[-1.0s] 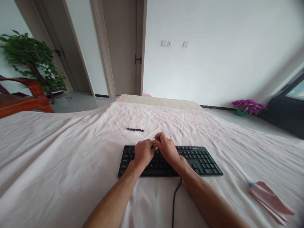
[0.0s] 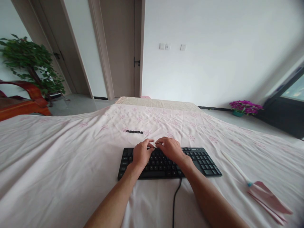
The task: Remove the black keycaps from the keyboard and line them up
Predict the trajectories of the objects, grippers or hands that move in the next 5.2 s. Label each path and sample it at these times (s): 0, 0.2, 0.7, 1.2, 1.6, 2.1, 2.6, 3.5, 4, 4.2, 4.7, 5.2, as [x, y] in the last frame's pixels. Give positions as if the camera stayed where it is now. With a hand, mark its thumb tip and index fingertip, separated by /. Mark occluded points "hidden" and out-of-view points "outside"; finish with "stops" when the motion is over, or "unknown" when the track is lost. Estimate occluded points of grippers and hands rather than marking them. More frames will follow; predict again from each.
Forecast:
black keycap: [155, 147] [155, 147] [152, 145] [149, 134] [145, 132] stops
left hand: [153, 149]/[154, 141] [153, 148]/[153, 141] [150, 145]/[149, 139] [147, 143]/[150, 140] [149, 147]/[152, 145] [149, 147]/[152, 146] [149, 147]/[152, 146] [157, 151]/[158, 146] [159, 150]/[159, 147] [159, 148]/[158, 149] [160, 149]/[161, 147] [158, 148]/[158, 141]
right hand: [158, 144]/[157, 145] [157, 147]/[156, 148] [155, 145]/[155, 146] [152, 133]/[152, 134] [147, 131]/[149, 132] [146, 131]/[147, 132] [149, 125]/[151, 130] [163, 138]/[163, 141] [157, 138]/[158, 140] [156, 138]/[158, 141] [162, 140]/[160, 144] [165, 134]/[164, 139]

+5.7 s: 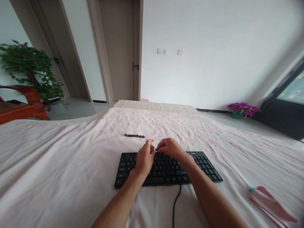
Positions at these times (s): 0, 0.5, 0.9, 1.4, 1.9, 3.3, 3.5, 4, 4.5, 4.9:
black keycap: [156, 149] [147, 137] stops
black keycap: hidden hidden hidden hidden hidden hidden [163, 154] [160, 151] [159, 149] [152, 137]
small black keycap puller: hidden hidden hidden hidden [168, 142] [162, 152] [164, 152] hidden hidden hidden
left hand: [153, 152]/[154, 141] [151, 151]/[152, 151] [151, 151]/[152, 150] [151, 151]/[152, 150] [153, 153]/[155, 150] [161, 152]/[162, 155] [163, 154]/[163, 153] [159, 152]/[160, 144] [156, 151]/[157, 140] [155, 152]/[154, 153]
right hand: [160, 150]/[159, 150] [150, 137]/[150, 136] [148, 138]/[148, 136] [147, 137]/[148, 135] [167, 130]/[163, 138] [162, 145]/[162, 147] [163, 144]/[163, 147] [166, 136]/[163, 138] [163, 149]/[162, 149] [156, 137]/[155, 137]

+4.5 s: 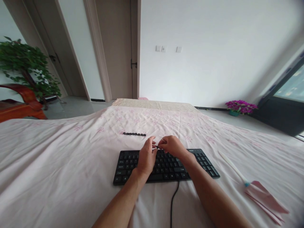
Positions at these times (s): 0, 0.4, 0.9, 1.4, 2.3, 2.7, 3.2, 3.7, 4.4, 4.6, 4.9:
black keycap: [157, 147] [151, 135] [147, 135] stops
black keycap: hidden hidden hidden hidden hidden hidden hidden [163, 149] [156, 136] [151, 135] [150, 135]
left hand: [155, 149]/[155, 138] [153, 150]/[153, 151] [153, 150]/[153, 151] [153, 150]/[153, 150] [166, 154]/[166, 147] [166, 151]/[165, 151] [168, 150]/[166, 153] [162, 150]/[164, 140] [160, 148]/[158, 144] [161, 149]/[159, 150] [159, 149]/[158, 149]
right hand: [161, 147]/[160, 147] [155, 135]/[153, 135] [150, 135]/[150, 134] [150, 133]/[151, 134] [172, 136]/[172, 141] [164, 139]/[165, 142] [167, 140]/[167, 145] [170, 133]/[167, 136] [158, 136]/[158, 136] [153, 134]/[153, 134] [152, 134]/[152, 134]

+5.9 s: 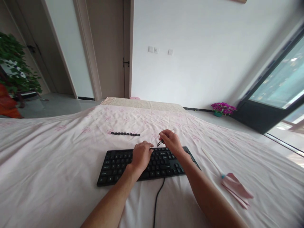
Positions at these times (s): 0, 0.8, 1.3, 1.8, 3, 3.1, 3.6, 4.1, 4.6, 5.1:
black keycap: hidden hidden hidden [154, 146] [142, 134] stops
small black keycap puller: [161, 142] [157, 145] [159, 148] hidden hidden hidden hidden [161, 133] [166, 144] [162, 145]
left hand: [152, 150]/[154, 148] [157, 148]/[156, 149] [158, 147]/[157, 150] [153, 146]/[155, 139] [149, 155]/[148, 150] [149, 155]/[148, 150] [148, 155]/[147, 150] [148, 156]/[148, 150] [161, 152]/[160, 146] [162, 148]/[160, 149]
right hand: [161, 133]/[160, 136] [155, 136]/[156, 139] [161, 139]/[159, 145] [161, 132]/[158, 134] [144, 133]/[144, 133] [144, 133]/[143, 133] [144, 134]/[143, 132] [162, 122]/[157, 131] [167, 135]/[165, 138] [161, 137]/[160, 140]

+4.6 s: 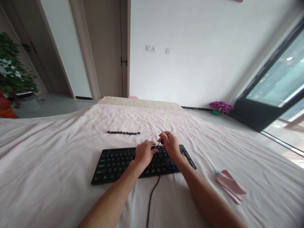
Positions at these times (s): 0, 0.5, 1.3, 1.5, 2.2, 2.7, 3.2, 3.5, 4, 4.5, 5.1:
black keycap: hidden hidden [155, 146] [157, 146] [149, 135] [141, 132] stops
small black keycap puller: [161, 142] [157, 144] hidden hidden hidden hidden hidden [159, 131] [166, 142] [161, 142] [164, 145]
left hand: [157, 150]/[156, 145] [157, 146]/[156, 147] [153, 147]/[155, 139] [153, 147]/[156, 138] [149, 146]/[147, 142] [145, 147]/[143, 148] [144, 147]/[143, 148] [145, 148]/[144, 148] [158, 149]/[157, 144] [161, 147]/[159, 147] [161, 147]/[161, 146]
right hand: [163, 133]/[160, 137] [157, 135]/[156, 138] [161, 131]/[158, 132] [158, 142]/[160, 147] [151, 136]/[151, 136] [143, 131]/[143, 131] [142, 129]/[144, 130] [160, 120]/[157, 131] [168, 132]/[165, 137] [161, 133]/[159, 138] [168, 135]/[163, 142]

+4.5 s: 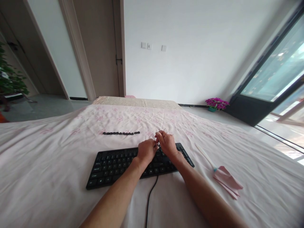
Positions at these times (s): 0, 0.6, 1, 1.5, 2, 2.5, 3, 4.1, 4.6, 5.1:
black keycap: hidden [160, 146] [157, 145] [154, 142] [146, 132] [141, 132] [140, 132] hidden hidden hidden
left hand: [158, 146]/[157, 147] [158, 146]/[159, 145] [155, 146]/[158, 140] [153, 143]/[151, 135] [131, 144]/[134, 139] [104, 146]/[107, 146] [99, 144]/[104, 145] [94, 141]/[99, 141] stops
right hand: [158, 133]/[156, 138] [165, 134]/[160, 142] [163, 130]/[159, 131] [157, 142]/[155, 142] [149, 131]/[147, 131] [143, 131]/[142, 131] [158, 130]/[159, 132] [134, 133]/[134, 129] [132, 133]/[131, 132] [126, 133]/[126, 132]

